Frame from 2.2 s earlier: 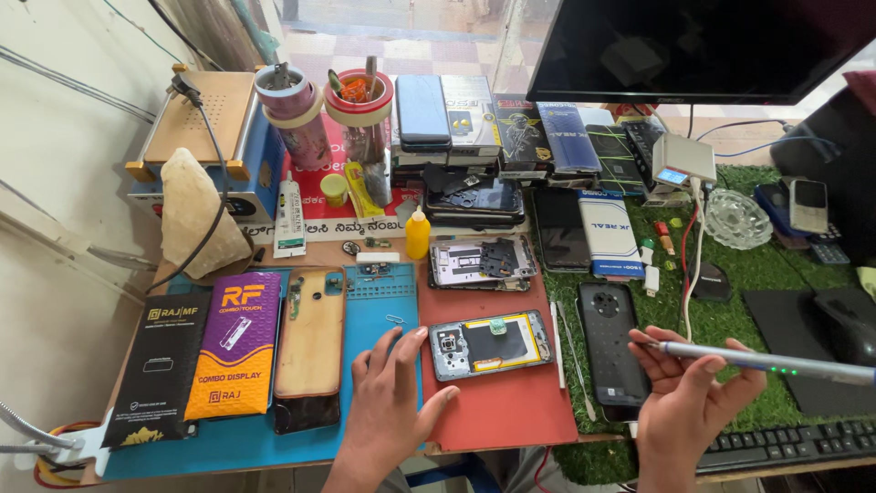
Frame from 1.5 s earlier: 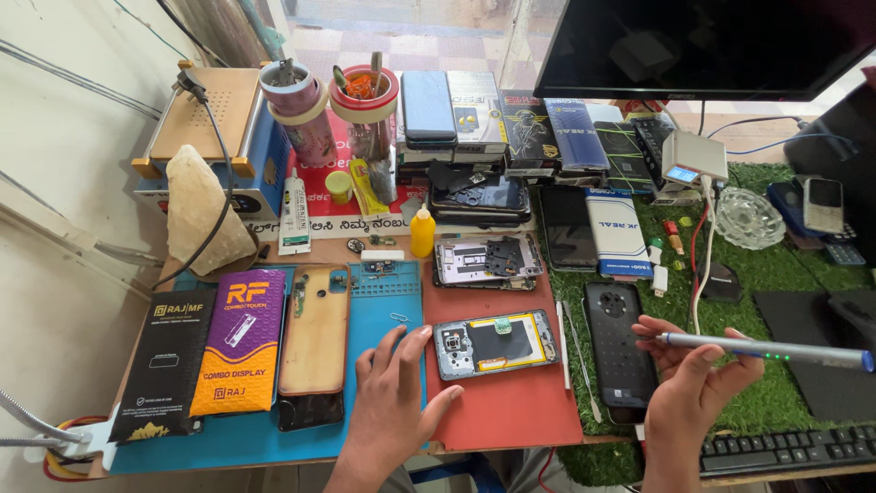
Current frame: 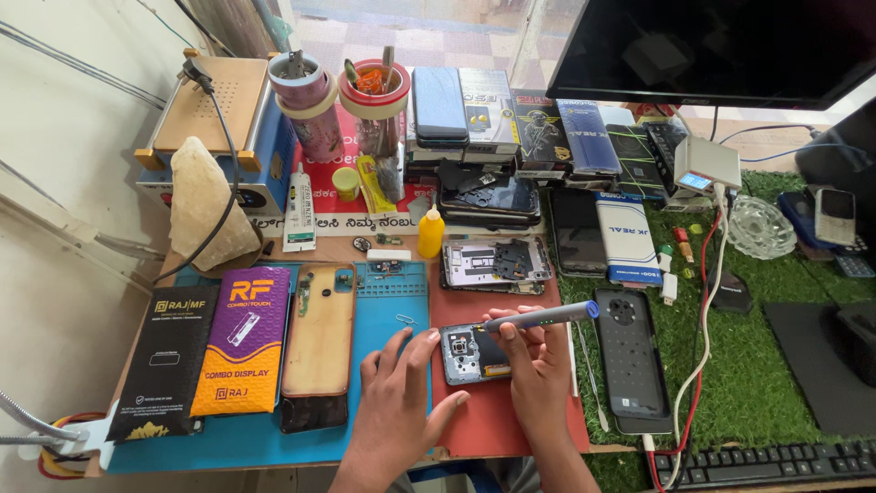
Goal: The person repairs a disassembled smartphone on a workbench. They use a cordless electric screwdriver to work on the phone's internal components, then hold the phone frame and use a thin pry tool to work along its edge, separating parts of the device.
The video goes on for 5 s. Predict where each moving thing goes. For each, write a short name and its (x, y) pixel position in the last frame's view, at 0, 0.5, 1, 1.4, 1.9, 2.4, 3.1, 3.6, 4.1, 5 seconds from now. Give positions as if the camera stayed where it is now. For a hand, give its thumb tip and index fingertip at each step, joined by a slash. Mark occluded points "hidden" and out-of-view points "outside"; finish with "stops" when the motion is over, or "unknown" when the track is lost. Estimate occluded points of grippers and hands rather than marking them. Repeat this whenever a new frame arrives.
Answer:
grey electric screwdriver with blue cap: (539, 318) (617, 301) (840, 396) outside outside outside outside outside outside outside
opened smartphone with yellow-edged battery: (493, 351) (493, 351) (493, 351) (493, 351) (493, 351) (493, 351) outside outside outside outside
left hand: (471, 409)/(442, 348) (450, 368)/(421, 306) (522, 413)/(496, 355) (611, 492)/(587, 434) outside outside outside outside outside outside
right hand: (516, 337)/(528, 317) (574, 305)/(588, 287) (798, 389)/(792, 380) outside outside outside outside outside outside outside

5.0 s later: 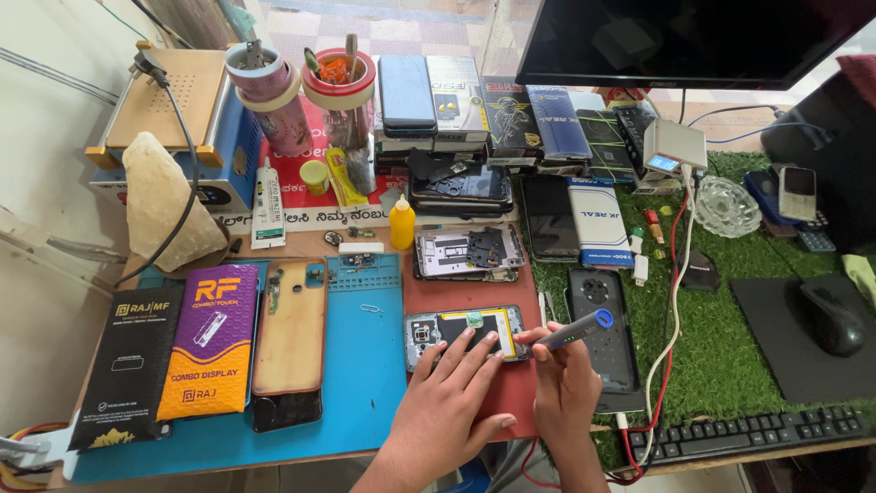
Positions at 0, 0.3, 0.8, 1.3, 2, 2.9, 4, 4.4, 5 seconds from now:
grey electric screwdriver with blue cap: (571, 331) (571, 331) (598, 337) (758, 367) (615, 331) (584, 331) (564, 332) (562, 341) (580, 345)
right hand: (539, 346)/(550, 324) (539, 344)/(550, 323) (559, 343)/(575, 327) (712, 354)/(725, 343) (577, 344)/(590, 324) (550, 346)/(563, 326) (535, 349)/(549, 331) (534, 354)/(550, 333) (546, 356)/(562, 334)

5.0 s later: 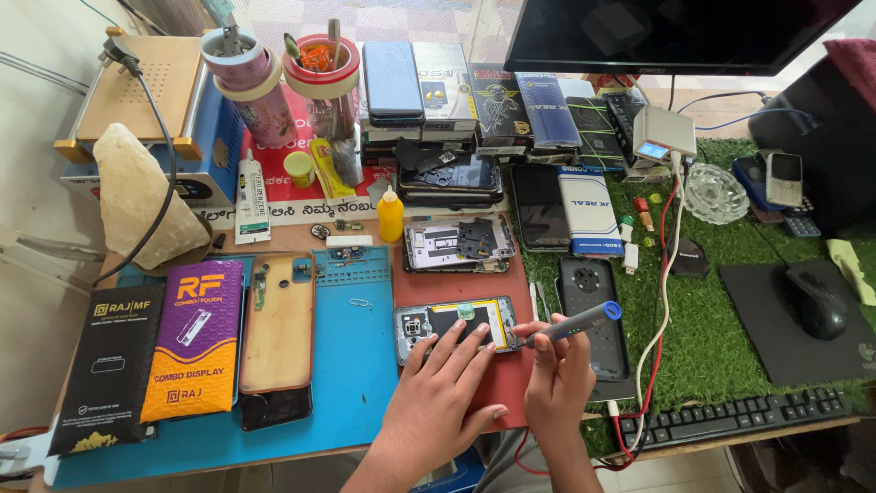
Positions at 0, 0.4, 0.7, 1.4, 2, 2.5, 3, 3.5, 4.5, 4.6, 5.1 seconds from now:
grey electric screwdriver with blue cap: (574, 325) (622, 348) (733, 362) (639, 323) (727, 328) (739, 330) (596, 314) (575, 304) (548, 296) (553, 294) (555, 289)
left hand: (501, 410)/(485, 343) (498, 411)/(483, 346) (497, 411)/(482, 347) (499, 410)/(483, 344) (499, 406)/(484, 341) (500, 405)/(484, 341) (500, 407)/(483, 341) (498, 406)/(481, 340) (495, 399)/(467, 331) (499, 406)/(470, 331) (500, 400)/(477, 329)
right hand: (540, 337)/(555, 315) (575, 345)/(596, 325) (679, 351)/(703, 335) (597, 326)/(618, 308) (685, 321)/(690, 309) (711, 325)/(701, 309) (558, 322)/(573, 307) (537, 313)/(551, 297) (519, 310)/(530, 283) (522, 307)/(535, 280) (526, 304)/(538, 279)

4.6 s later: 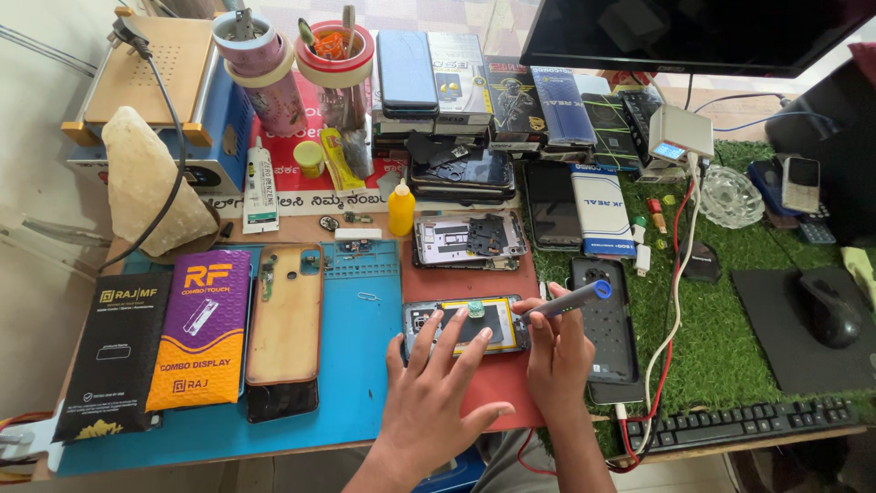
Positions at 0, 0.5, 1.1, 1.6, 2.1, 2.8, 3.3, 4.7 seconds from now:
grey electric screwdriver with blue cap: (568, 301) (570, 297) (581, 298) (717, 350) (750, 342) (630, 315) (608, 299) (601, 287)
left hand: (507, 412)/(483, 335) (509, 405)/(490, 334) (467, 366)/(469, 322) (510, 399)/(497, 344) (504, 397)/(489, 344) (503, 400)/(489, 340) (504, 397)/(489, 337) (505, 396)/(492, 334)
right hand: (535, 313)/(550, 287) (540, 310)/(553, 285) (547, 312)/(566, 284) (667, 338)/(698, 322) (709, 339)/(730, 312) (583, 318)/(606, 307) (563, 308)/(589, 291) (562, 300)/(581, 272)

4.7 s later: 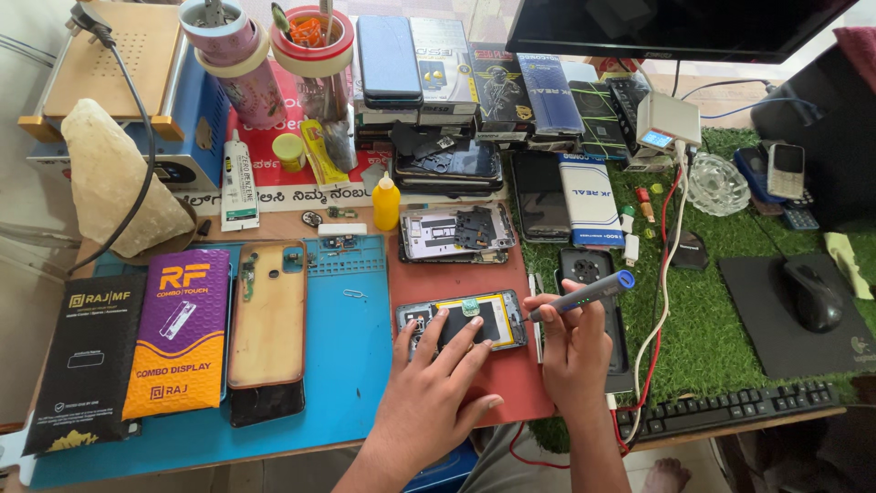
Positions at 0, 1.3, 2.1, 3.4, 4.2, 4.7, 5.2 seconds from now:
grey electric screwdriver with blue cap: (583, 296) (739, 335) (668, 314) (600, 345) (640, 342) (626, 353) (595, 349)
opened smartphone with yellow-edged battery: (460, 323) hidden (466, 325) (462, 325) (465, 335) (467, 352) (471, 370)
right hand: (547, 308)/(564, 282) (689, 327)/(714, 305) (632, 335)/(649, 307) (568, 369)/(582, 337) (603, 362)/(615, 332) (589, 365)/(604, 342) (562, 361)/(577, 339)

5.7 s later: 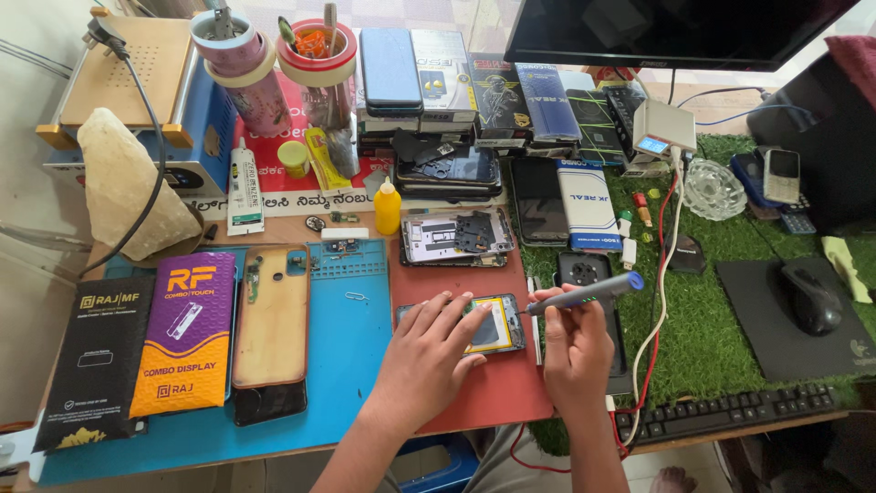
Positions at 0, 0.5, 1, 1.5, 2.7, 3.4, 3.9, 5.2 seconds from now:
grey electric screwdriver with blue cap: (586, 294) (593, 242) (607, 212) (659, 224) (701, 236) outside (752, 244) (574, 198)
opened smartphone with yellow-edged battery: (460, 326) (458, 298) (449, 274) stops
left hand: (481, 358)/(485, 302) (490, 349)/(484, 312) (484, 332)/(481, 298) (488, 336)/(482, 300) (492, 344)/(487, 301) (488, 341)/(484, 301) stops
right hand: (554, 310)/(562, 287) (562, 268)/(571, 237) (569, 243)/(580, 212) (608, 245)/(631, 210) (640, 257)/(677, 223) (785, 261)/(827, 241) (685, 255)/(724, 237) (544, 231)/(562, 194)

